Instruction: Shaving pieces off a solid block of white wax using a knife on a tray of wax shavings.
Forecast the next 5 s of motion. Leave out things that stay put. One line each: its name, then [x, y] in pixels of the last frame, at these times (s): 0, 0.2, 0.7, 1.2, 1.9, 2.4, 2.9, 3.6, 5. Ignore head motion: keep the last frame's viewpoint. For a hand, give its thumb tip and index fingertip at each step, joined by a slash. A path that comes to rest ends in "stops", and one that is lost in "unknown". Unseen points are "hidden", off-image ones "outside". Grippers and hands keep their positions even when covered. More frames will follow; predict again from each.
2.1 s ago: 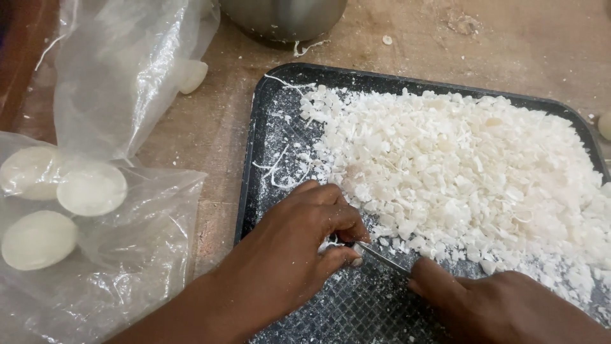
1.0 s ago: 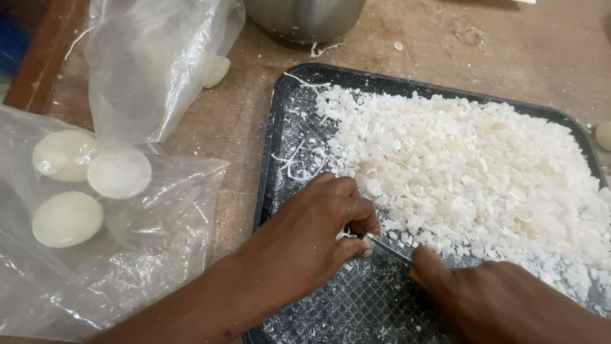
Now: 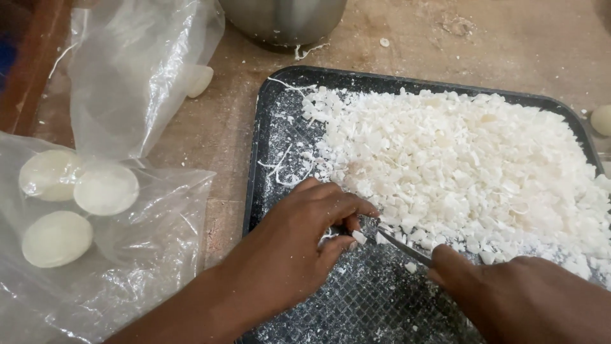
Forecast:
small metal knife: [409, 250] [403, 259] [397, 270] [387, 267] [418, 260] [381, 295] [408, 238] [396, 275] [387, 284]
small white wax piece: [359, 237] [360, 243] [364, 250] [355, 250] [362, 253] [365, 257] hidden hidden hidden
white wax chunk with wick: hidden hidden hidden hidden hidden [315, 236] [318, 234] [356, 259] [381, 255]
left hand: [352, 251]/[372, 218] [358, 259]/[374, 223] [362, 271]/[364, 250] [365, 270]/[364, 252] [363, 272]/[364, 240] [357, 236]/[365, 220] [314, 270]/[338, 225] [361, 295]/[362, 250] [376, 274]/[389, 251]
right hand: [437, 304]/[442, 286] [434, 304]/[440, 294] [430, 314]/[435, 304] [423, 320]/[429, 301] [446, 317]/[453, 293] [414, 335]/[432, 332] [434, 277]/[445, 273] [430, 318]/[440, 316] [410, 337]/[425, 320]

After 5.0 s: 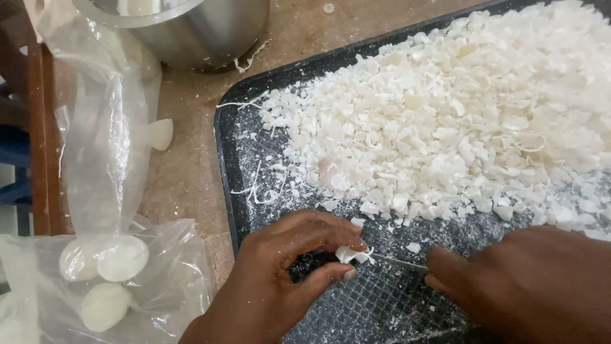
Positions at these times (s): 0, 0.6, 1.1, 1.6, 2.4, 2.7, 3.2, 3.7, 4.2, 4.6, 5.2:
small metal knife: [403, 263] [398, 264] [395, 264] [386, 262] [404, 253] [405, 270] [401, 280] [401, 249] [401, 262] [397, 283] [394, 278]
white wax chunk with wick: [351, 254] [353, 253] [353, 256] [361, 264] [362, 260] [365, 267] [365, 268] [337, 271] [326, 264] hidden hidden
white wax slice: hidden hidden hidden hidden hidden hidden hidden [379, 243] [374, 251] [371, 260] [368, 265]
left hand: [353, 274]/[363, 246] [347, 265]/[357, 236] [349, 267]/[358, 239] [359, 275]/[372, 244] [355, 284]/[356, 250] [366, 290]/[358, 253] [371, 294]/[361, 265] [336, 292]/[349, 268] [362, 273]/[358, 247] [364, 278]/[362, 251] [365, 273]/[368, 256]
right hand: [435, 316]/[455, 292] [447, 343]/[439, 291] outside/[437, 287] outside/[417, 274] outside/[454, 277] [447, 330]/[458, 301] [444, 336]/[454, 306] outside/[443, 272] [442, 340]/[439, 286] [436, 337]/[447, 307] outside/[427, 286]

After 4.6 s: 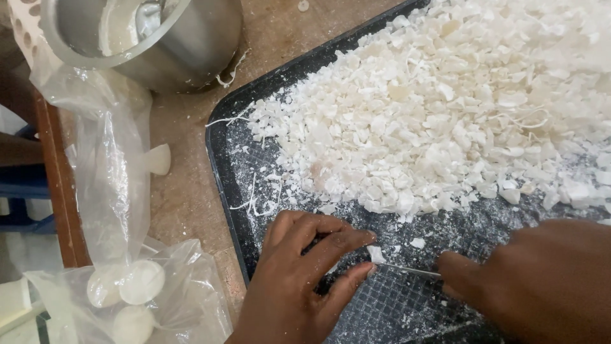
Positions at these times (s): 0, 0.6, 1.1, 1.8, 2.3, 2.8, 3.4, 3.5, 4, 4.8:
small metal knife: [414, 271] [411, 267] [408, 265] [400, 262] [417, 262] [420, 273] [409, 273] [408, 273] [403, 271] [421, 242]
left hand: [371, 273]/[367, 246] [370, 268]/[373, 250] [371, 267]/[373, 253] [373, 271]/[371, 250] [376, 272]/[365, 253] [375, 272]/[370, 255] [374, 272]/[366, 254] [374, 273]/[365, 255] [373, 272]/[363, 253] [361, 270]/[356, 257]
right hand: [458, 325]/[471, 293] [465, 334]/[448, 271] [463, 338]/[448, 272] [448, 338]/[445, 282] [466, 340]/[472, 287] [463, 328]/[478, 294] outside/[466, 299] outside/[470, 305] outside/[461, 300] [457, 318]/[466, 286]

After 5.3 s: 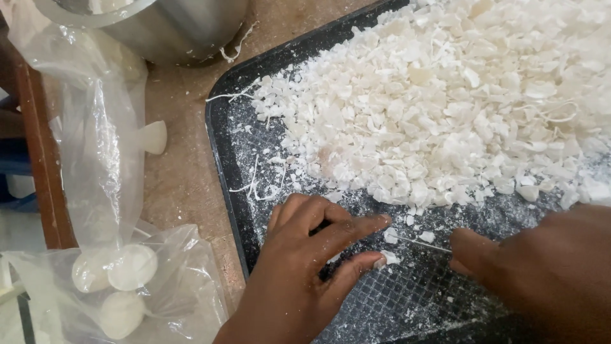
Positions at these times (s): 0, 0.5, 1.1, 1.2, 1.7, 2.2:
small metal knife: [428, 246] [413, 244] [426, 240] stops
left hand: [380, 264]/[385, 222] [384, 267]/[385, 230] [386, 267]/[385, 231] [385, 267]/[385, 231] [385, 266]/[382, 230] [385, 264]/[382, 235]
right hand: [464, 307]/[486, 269] [462, 341]/[466, 270] [471, 316]/[473, 262] [472, 324]/[474, 262] [472, 335]/[461, 257] [467, 326]/[476, 268]

